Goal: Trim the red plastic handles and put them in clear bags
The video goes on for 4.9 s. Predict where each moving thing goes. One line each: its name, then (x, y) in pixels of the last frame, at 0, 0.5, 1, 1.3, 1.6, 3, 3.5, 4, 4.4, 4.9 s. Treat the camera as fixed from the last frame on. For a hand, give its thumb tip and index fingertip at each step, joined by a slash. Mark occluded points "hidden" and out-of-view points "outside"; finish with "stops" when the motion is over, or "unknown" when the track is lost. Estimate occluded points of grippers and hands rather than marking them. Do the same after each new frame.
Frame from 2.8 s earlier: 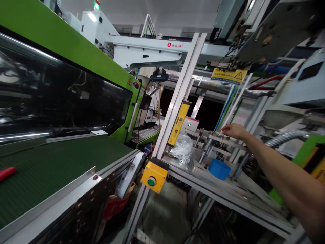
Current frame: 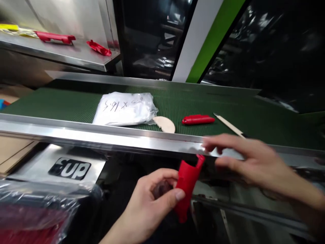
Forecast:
red plastic handle: (187, 186) (159, 191) (161, 208) (157, 240) outside outside outside (143, 232) (140, 226) (141, 243)
cream-handled trimming knife: (229, 125) (212, 155) (192, 192) (171, 208) (169, 200) (179, 212) (175, 229) outside outside (176, 212)
small clear plastic bag: hidden (146, 238) outside hidden hidden hidden hidden hidden hidden hidden
left hand: (188, 188)/(187, 180) (153, 187)/(152, 170) (154, 203)/(151, 174) (149, 198)/(152, 190) (145, 196)/(157, 196) (140, 201)/(155, 222) (135, 192)/(153, 214) (131, 182)/(150, 211) (128, 180)/(147, 202) (144, 194)/(148, 206)

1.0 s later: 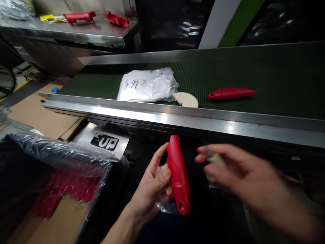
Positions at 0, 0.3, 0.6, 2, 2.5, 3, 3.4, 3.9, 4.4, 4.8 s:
red plastic handle: (178, 175) (174, 199) (168, 201) (167, 209) (163, 203) (161, 190) (158, 185) (159, 196) (163, 204) (165, 205)
cream-handled trimming knife: (215, 160) (189, 173) (188, 162) (198, 177) (192, 192) (189, 213) (189, 205) (195, 176) (197, 170) (199, 170)
left hand: (171, 169)/(169, 146) (167, 165)/(170, 160) (162, 162)/(174, 165) (158, 165)/(172, 185) (153, 158)/(170, 178) (149, 149)/(167, 175) (147, 147)/(164, 167) (161, 159)/(166, 171) (181, 184)/(172, 183) (184, 192)/(175, 188)
right hand: (213, 165)/(206, 150) (174, 180)/(173, 176) (195, 167)/(179, 152) (201, 184)/(180, 172) (198, 204)/(174, 191) (196, 219)/(176, 212) (199, 216)/(176, 206) (205, 187)/(185, 176) (203, 178)/(183, 168) (205, 176)/(187, 165)

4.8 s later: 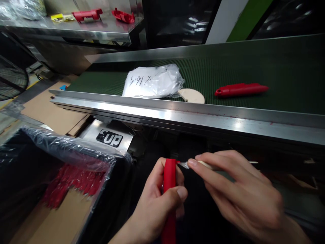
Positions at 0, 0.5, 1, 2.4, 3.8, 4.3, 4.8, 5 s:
red plastic handle: (169, 200) (166, 203) (169, 209) (179, 228) (169, 120) (232, 65) (221, 74) (221, 74)
red plastic handle: (241, 89) (241, 89) (241, 89) (241, 89) (241, 89) (241, 89) (276, 85) (219, 168)
cream-handled trimming knife: (206, 165) (202, 170) (200, 156) (219, 151) hidden hidden hidden (299, 164)
left hand: (189, 188)/(179, 184) (182, 191)/(180, 186) (178, 210)/(182, 201) (177, 202)/(194, 225) (191, 75)/(186, 83) (255, 61)/(244, 53) (307, 77)/(305, 57) (243, 150)/(231, 135)
right hand: (211, 173)/(193, 161) (208, 180)/(188, 172) (215, 172)/(201, 159) (225, 162)/(218, 158) unknown

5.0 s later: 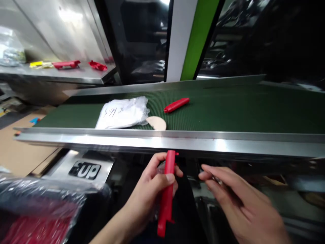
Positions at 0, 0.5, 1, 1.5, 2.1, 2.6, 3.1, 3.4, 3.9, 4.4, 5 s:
red plastic handle: (167, 193) outside outside outside (130, 233) (127, 219) outside outside outside stops
cream-handled trimming knife: (216, 179) (151, 191) (146, 194) (147, 202) (153, 243) outside (139, 198) (144, 185) (160, 206) (164, 192) (159, 207)
small clear plastic bag: hidden (129, 211) (127, 214) (129, 212) (120, 205) (121, 210) (121, 215) (122, 220) (116, 228) (118, 229) (118, 230)
left hand: (177, 175)/(176, 161) (136, 212)/(144, 202) (134, 214)/(142, 203) (134, 212)/(141, 201) (126, 205)/(134, 195) (121, 193)/(129, 184) (129, 214)/(136, 204) (129, 220)/(139, 211) (136, 225)/(136, 207) (137, 225)/(139, 212) (136, 226)/(140, 211)
right hand: (209, 185)/(201, 170) (167, 205)/(150, 194) (162, 206)/(145, 196) (166, 215)/(146, 203) outside outside (160, 211)/(139, 201) (164, 202)/(145, 192) (165, 218)/(144, 204) (170, 206)/(152, 193) (165, 220)/(146, 210)

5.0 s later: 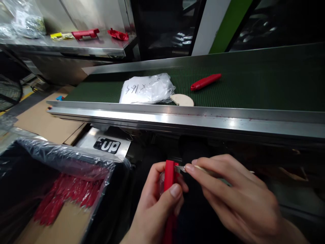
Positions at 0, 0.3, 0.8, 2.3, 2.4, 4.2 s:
red plastic handle: (170, 200) (170, 202) (168, 204) (171, 208) (171, 208) (168, 168)
cream-handled trimming knife: (201, 169) (205, 171) (209, 163) (199, 170) (199, 170) (254, 104)
left hand: (180, 181)/(178, 172) (182, 183)/(175, 174) (181, 184)/(178, 177) (167, 182)/(183, 182) (167, 182)/(184, 182) (169, 156)/(173, 144)
right hand: (206, 181)/(189, 170) (207, 183)/(191, 170) (213, 178)/(197, 165) (206, 182)/(188, 176) (207, 182)/(188, 176) (187, 147)/(184, 140)

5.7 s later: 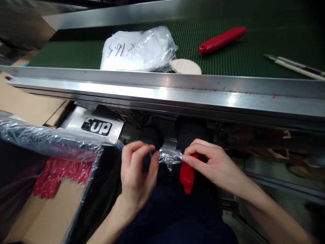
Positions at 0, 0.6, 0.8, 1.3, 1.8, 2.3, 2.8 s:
red plastic handle: (188, 172) (184, 172) (196, 155) (189, 164) (177, 153) (159, 160) (148, 160)
small clear plastic bag: (170, 157) (173, 157) (167, 154) (170, 164) (160, 143) (145, 151) (147, 148)
left hand: (161, 156)/(158, 149) (168, 156)/(166, 162) (165, 151)/(160, 156) (169, 153)/(169, 156) (161, 159)/(163, 159) (147, 155)/(147, 156) (142, 156)/(144, 159)
right hand: (184, 156)/(184, 163) (188, 158)/(186, 161) (212, 164)/(201, 155) (211, 188)/(203, 179) (194, 169)/(194, 166) (174, 168)/(171, 166) (158, 173)/(151, 168)

